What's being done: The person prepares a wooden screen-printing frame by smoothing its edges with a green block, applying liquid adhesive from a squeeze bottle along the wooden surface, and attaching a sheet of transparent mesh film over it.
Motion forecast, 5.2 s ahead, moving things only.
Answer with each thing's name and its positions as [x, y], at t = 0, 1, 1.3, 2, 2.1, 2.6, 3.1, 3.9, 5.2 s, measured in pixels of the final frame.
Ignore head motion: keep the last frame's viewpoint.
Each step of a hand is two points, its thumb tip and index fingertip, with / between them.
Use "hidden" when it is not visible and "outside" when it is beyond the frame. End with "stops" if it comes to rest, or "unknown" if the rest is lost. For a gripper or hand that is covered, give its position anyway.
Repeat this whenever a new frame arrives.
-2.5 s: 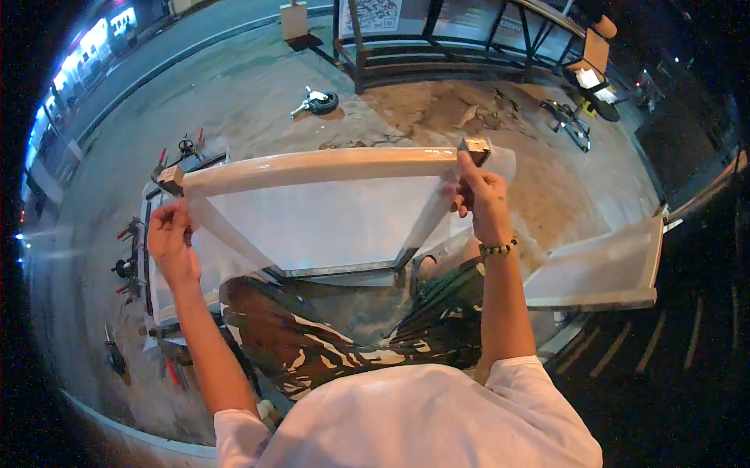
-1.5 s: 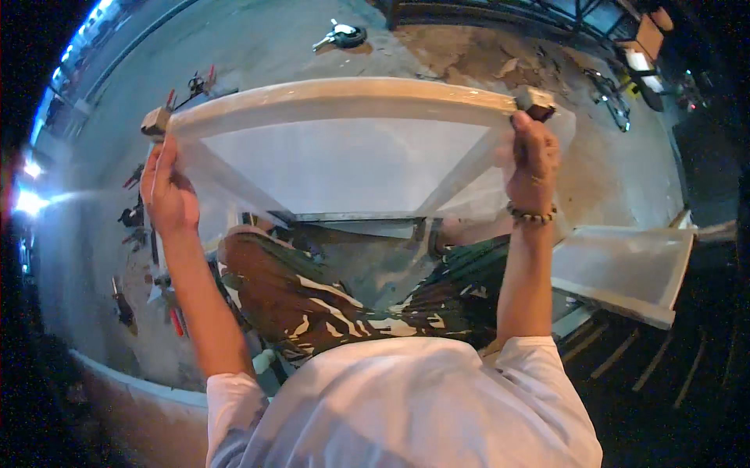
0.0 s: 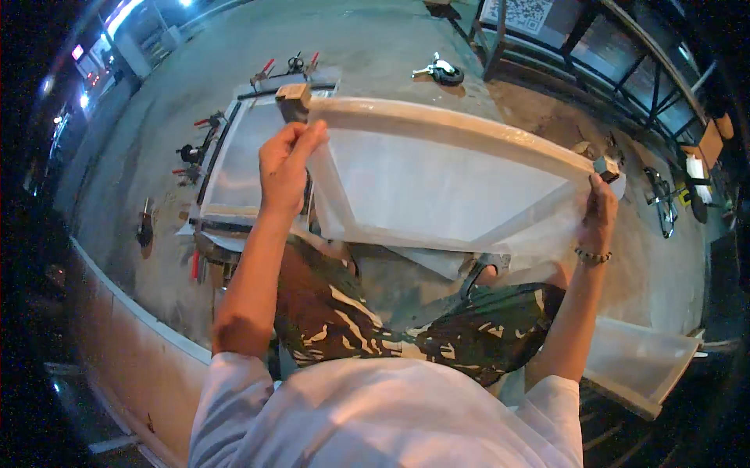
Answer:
wooden screen-printing frame with translucent mesh: [434, 181] [433, 175] [440, 160] [475, 151] [481, 150] [492, 151] [496, 155] [488, 157] [465, 146]
small green block: hidden hidden hidden [568, 104] [568, 113] [554, 102] [577, 130] [536, 100] [538, 99]
left hand: [320, 124]/[325, 131] [248, 265]/[240, 270] [203, 254]/[196, 252] [556, 104]/[578, 104] [555, 111]/[576, 115] [549, 108]/[565, 111] [567, 125]/[579, 128] [531, 111]/[546, 112] [522, 93]/[544, 101]
right hand: [599, 180]/[592, 174] [612, 201]/[602, 185] [592, 180]/[586, 181] [560, 157]/[548, 159] [559, 160]/[547, 162] [563, 163]/[547, 165] [560, 166]/[545, 167] [561, 168]/[550, 170] [516, 145]/[507, 148]

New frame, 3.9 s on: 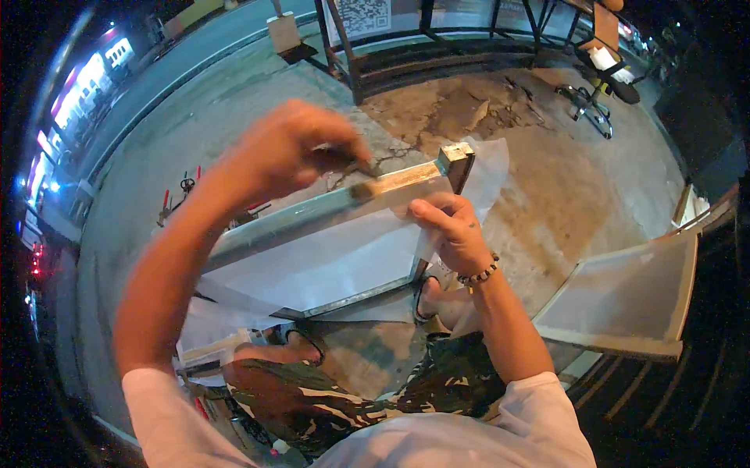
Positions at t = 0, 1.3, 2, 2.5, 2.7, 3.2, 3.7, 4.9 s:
wooden screen-printing frame with translucent mesh: [334, 248] [303, 257] [317, 257] [317, 264] [306, 266] [297, 275] [300, 272] [281, 281]
small green block: [342, 161] [345, 157] [254, 220] [248, 230] [250, 210] [301, 203] [241, 231] [218, 243]
left hand: [343, 177]/[359, 168] [326, 162]/[353, 155] [261, 205]/[273, 204] [243, 219]/[256, 216] [237, 218]/[249, 207] [294, 202]/[307, 190] [231, 240]/[247, 229] [213, 250]/[219, 233]
right hand: [419, 207]/[412, 212] [350, 224]/[348, 226] [355, 234]/[362, 224] [358, 242]/[367, 221] [336, 271]/[337, 249] [315, 262]/[321, 248] [304, 260]/[319, 238] [246, 279]/[248, 285]

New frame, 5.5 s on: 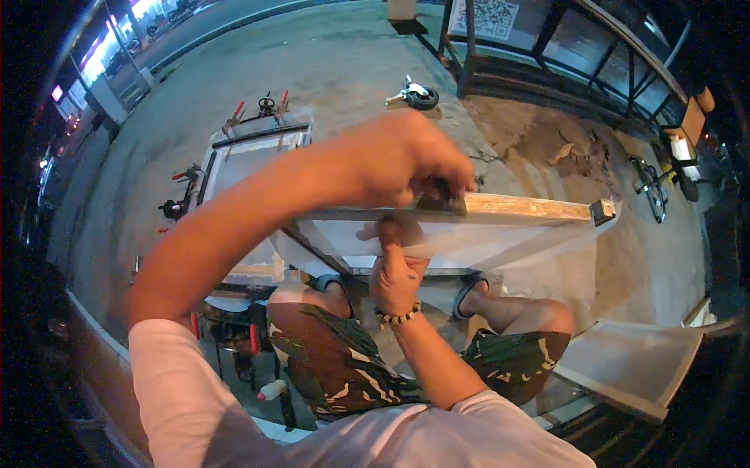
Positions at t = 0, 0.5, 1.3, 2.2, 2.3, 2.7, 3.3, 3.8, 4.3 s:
wooden screen-printing frame with translucent mesh: [434, 238] [427, 239] [416, 238] [420, 237] [419, 237] [447, 239] [464, 267] [472, 242] [452, 251]
small green block: [443, 197] [342, 145] [370, 195] [298, 199] [284, 200] [301, 203] [563, 164] [527, 197] [305, 175]
left hand: [404, 190]/[430, 184] [324, 158]/[346, 138] [339, 198]/[369, 192] [292, 199]/[315, 197] [278, 191]/[303, 188] [301, 202]/[322, 192] [552, 167]/[562, 159] [508, 191]/[542, 200] [298, 189]/[325, 189]
right hand: [391, 224]/[382, 220] [346, 243]/[357, 223] [328, 228]/[338, 218] [329, 231]/[337, 220] [328, 223]/[333, 217] [371, 260]/[377, 242] [629, 264]/[610, 243] [620, 230]/[616, 227] [617, 211]/[612, 211]

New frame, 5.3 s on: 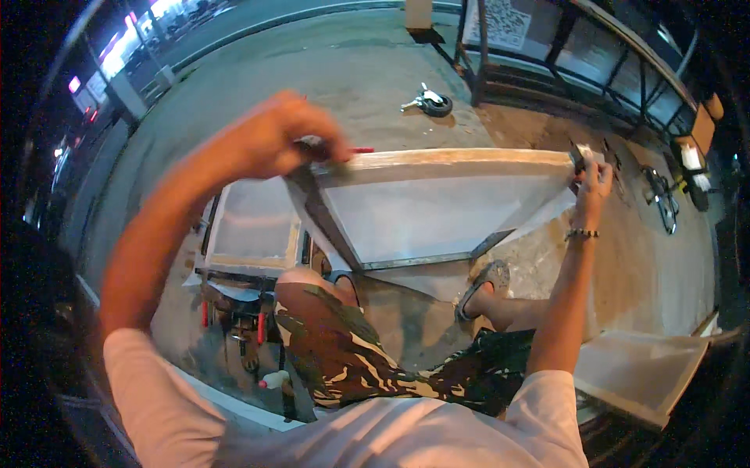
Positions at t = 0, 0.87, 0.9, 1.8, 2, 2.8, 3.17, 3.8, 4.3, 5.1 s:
wooden screen-printing frame with translucent mesh: [428, 205] [447, 191] [447, 193] [455, 199] [464, 199] [404, 172] [381, 189] [376, 204] [376, 217] [372, 219]
left hand: [311, 159]/[340, 156] [230, 137]/[227, 133] [216, 169]/[215, 158] [237, 297]/[234, 299] [228, 277]/[229, 279] [440, 310]/[442, 297] [428, 307]/[427, 300] [315, 195]/[306, 187] [273, 153]/[273, 145] [271, 168]/[269, 159]
right hand: [591, 153]/[591, 157] [596, 156]/[591, 142] [597, 155]/[595, 141] [584, 200]/[580, 183] [563, 207]/[573, 191] [487, 119]/[493, 92] [409, 148]/[400, 133] [360, 189]/[351, 178] [373, 205]/[366, 185] [304, 166]/[317, 154]

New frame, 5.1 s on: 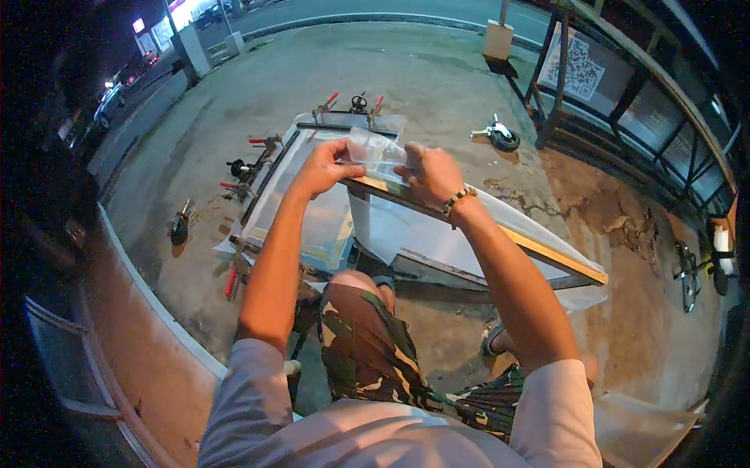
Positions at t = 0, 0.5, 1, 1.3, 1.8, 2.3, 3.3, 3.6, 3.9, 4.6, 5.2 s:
wooden screen-printing frame with translucent mesh: [451, 240] [448, 242] [445, 240] [447, 240] [444, 239] [474, 240] [497, 247] [500, 248] [504, 247] [486, 245] [489, 248]
left hand: [362, 162]/[361, 153] [350, 160]/[351, 155] [342, 158]/[340, 154] [349, 161]/[346, 156] [352, 163]/[355, 156] [343, 155]/[348, 145] [331, 146]/[327, 143] [339, 146]/[331, 145] [338, 148]/[334, 148] [334, 141]/[331, 133] [340, 141]/[333, 141]
right hand: [399, 171]/[413, 163] [393, 188]/[407, 168] [386, 186]/[397, 174] [387, 182]/[394, 168] [400, 177]/[395, 163] [402, 168]/[403, 158] [593, 263]/[596, 257] [597, 249]/[601, 251] [604, 245]/[607, 250] stops

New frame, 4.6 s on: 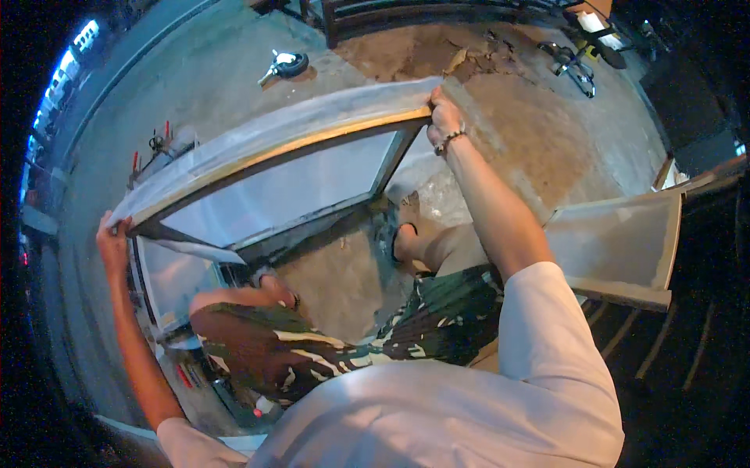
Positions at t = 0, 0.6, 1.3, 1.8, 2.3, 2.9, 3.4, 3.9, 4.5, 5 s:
wooden screen-printing frame with translucent mesh: [287, 185] [289, 187] [290, 189] [308, 179] [328, 164] [339, 163] [327, 160] [280, 184] [302, 167] [302, 159]
left hand: [125, 216]/[121, 211] [128, 212]/[126, 217] [126, 216]/[123, 218] [281, 118]/[271, 89] [437, 101]/[429, 91] [435, 98]/[423, 94] [432, 91]/[428, 85] [164, 292]/[164, 296] [271, 390]/[272, 394] [228, 382]/[229, 382]
right hand: [440, 85]/[430, 94] [432, 90]/[431, 94] [444, 89]/[444, 98] [452, 94]/[450, 103] [432, 121]/[433, 105] [426, 123]/[427, 111] [427, 123]/[427, 109] [429, 111]/[435, 102] [449, 93]/[448, 86] [454, 83]/[454, 70]

